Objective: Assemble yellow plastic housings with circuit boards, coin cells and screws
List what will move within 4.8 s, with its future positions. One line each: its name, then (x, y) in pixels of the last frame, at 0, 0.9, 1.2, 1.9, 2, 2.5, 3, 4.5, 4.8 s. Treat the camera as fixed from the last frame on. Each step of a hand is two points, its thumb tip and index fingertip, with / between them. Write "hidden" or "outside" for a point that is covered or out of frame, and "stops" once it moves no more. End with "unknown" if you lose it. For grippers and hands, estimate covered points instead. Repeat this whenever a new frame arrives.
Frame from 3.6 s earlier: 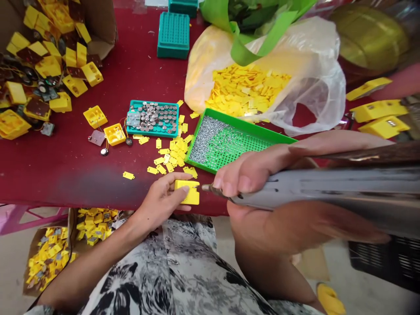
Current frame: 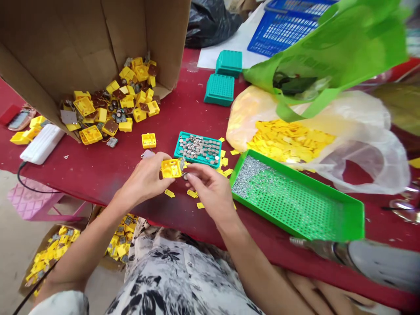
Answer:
yellow plastic housing: (171, 169) (170, 187) (179, 188) (187, 190) (189, 190) (192, 194) (191, 194) (177, 198) (175, 201)
circuit board with wired speaker: (183, 164) (182, 175) (184, 173) (184, 170) (187, 171) (202, 179) (197, 178) (184, 204) (179, 216)
left hand: (171, 177)/(172, 165) (165, 175)/(172, 177) (172, 182)/(179, 180) (187, 192)/(186, 177) (188, 192)/(188, 177) (196, 200)/(196, 182) (200, 198)/(191, 185) (185, 201)/(180, 191) (181, 203)/(180, 192)
right hand: (188, 173)/(183, 168) (197, 188)/(191, 183) (198, 185)/(199, 181) (199, 193)/(196, 192) (199, 194)/(196, 193) (199, 199)/(193, 199) (198, 200)/(195, 203) (193, 209)/(187, 205) (190, 219)/(180, 217)

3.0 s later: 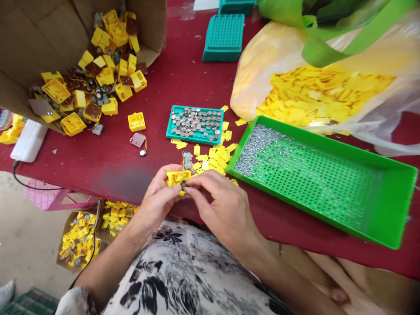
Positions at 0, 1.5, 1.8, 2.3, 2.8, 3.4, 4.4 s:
yellow plastic housing: (178, 180) (165, 186) (161, 190) (169, 195) (174, 197) (169, 195) (168, 198)
circuit board with wired speaker: (188, 161) (171, 192) (165, 206) (168, 215) (172, 219) (173, 202) (171, 203)
left hand: (187, 185)/(181, 170) (172, 190)/(168, 177) (165, 192)/(167, 179) (173, 199)/(176, 183) (175, 198)/(180, 182) (170, 207)/(177, 178) (176, 214)/(181, 173)
right hand: (189, 185)/(185, 189) (180, 197)/(171, 195) (178, 208)/(165, 208) (183, 218)/(168, 215) (185, 221)/(170, 216) (184, 198)/(176, 197) (178, 197)/(170, 201)

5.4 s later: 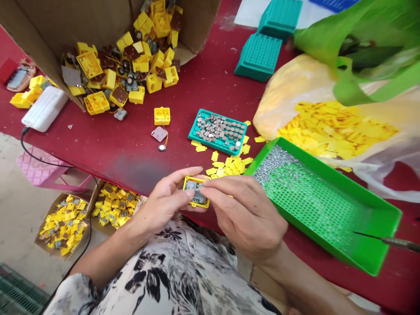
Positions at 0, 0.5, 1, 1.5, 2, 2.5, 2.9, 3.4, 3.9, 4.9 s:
gray electric screwdriver: (404, 244) outside hidden hidden hidden hidden hidden hidden hidden hidden
yellow plastic housing: (196, 192) (193, 189) (196, 181) (224, 182) (246, 184) (275, 190) (270, 189) (277, 191) (273, 190) (269, 188)
circuit board with wired speaker: (196, 192) (193, 189) (196, 181) (224, 182) (246, 184) (275, 190) (270, 189) (276, 192) (273, 191) (269, 189)
left hand: (203, 189)/(204, 170) (199, 187)/(199, 167) (201, 179)/(202, 162) (233, 180)/(229, 165) (257, 182)/(249, 167) (287, 189)/(278, 173) (279, 187)/(271, 171) (285, 191)/(278, 173) (285, 189)/(272, 170) (278, 188)/(268, 170)

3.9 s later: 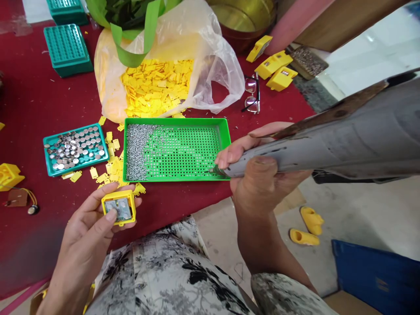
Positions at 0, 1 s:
right hand: (251, 157)/(247, 138) (255, 151)/(260, 132)

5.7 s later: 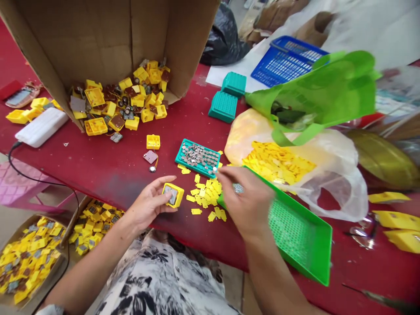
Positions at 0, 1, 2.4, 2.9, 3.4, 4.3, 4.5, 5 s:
yellow plastic housing: (173, 195) (168, 187) (168, 190) (167, 191) (168, 183) (170, 186) stops
silver coin cell: hidden hidden (173, 186) (167, 186) (167, 180) hidden hidden hidden
left hand: (176, 192)/(175, 178) (166, 179)/(172, 175) (168, 183)/(172, 179) (166, 184)/(172, 178) (165, 176)/(172, 172) (168, 180)/(173, 175) (168, 181)/(173, 175) (170, 183)/(176, 177)
right hand: (212, 173)/(208, 172) (193, 164)/(189, 167) (175, 185)/(173, 184) (181, 179)/(187, 178) (214, 167)/(209, 167) (178, 181)/(178, 182) (173, 182)/(173, 185) (171, 185)/(179, 186)

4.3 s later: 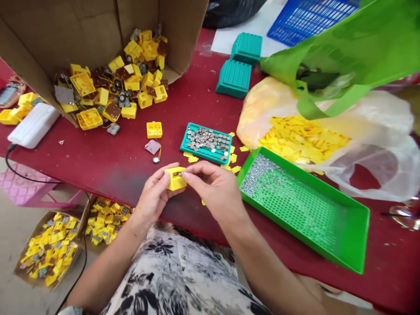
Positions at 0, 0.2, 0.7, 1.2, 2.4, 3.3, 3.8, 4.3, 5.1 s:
yellow plastic housing: (176, 179) (175, 178) (176, 180) (171, 178) (148, 183) (171, 187) (172, 188) (171, 189) (200, 181)
small yellow battery cover: hidden hidden hidden hidden (174, 188) (173, 187) (174, 184) (172, 186) (201, 178)
silver coin cell: hidden hidden hidden (164, 174) (143, 178) hidden hidden hidden hidden
silver coin cell: (180, 174) (177, 175) (173, 174) (168, 174) (146, 178) hidden hidden hidden hidden
left hand: (173, 172)/(178, 165) (173, 173)/(178, 166) (175, 176)/(181, 167) (177, 175)/(175, 164) (154, 180)/(149, 169) (180, 192)/(173, 173) (173, 186)/(176, 177) (178, 185)/(174, 177) (212, 188)/(198, 170)
right hand: (184, 172)/(184, 174) (178, 174)/(179, 176) (176, 178)/(185, 177) (183, 186)/(187, 181) (179, 188)/(176, 189) (179, 186)/(177, 187) (178, 185)/(179, 185) (176, 184)/(175, 179) outside

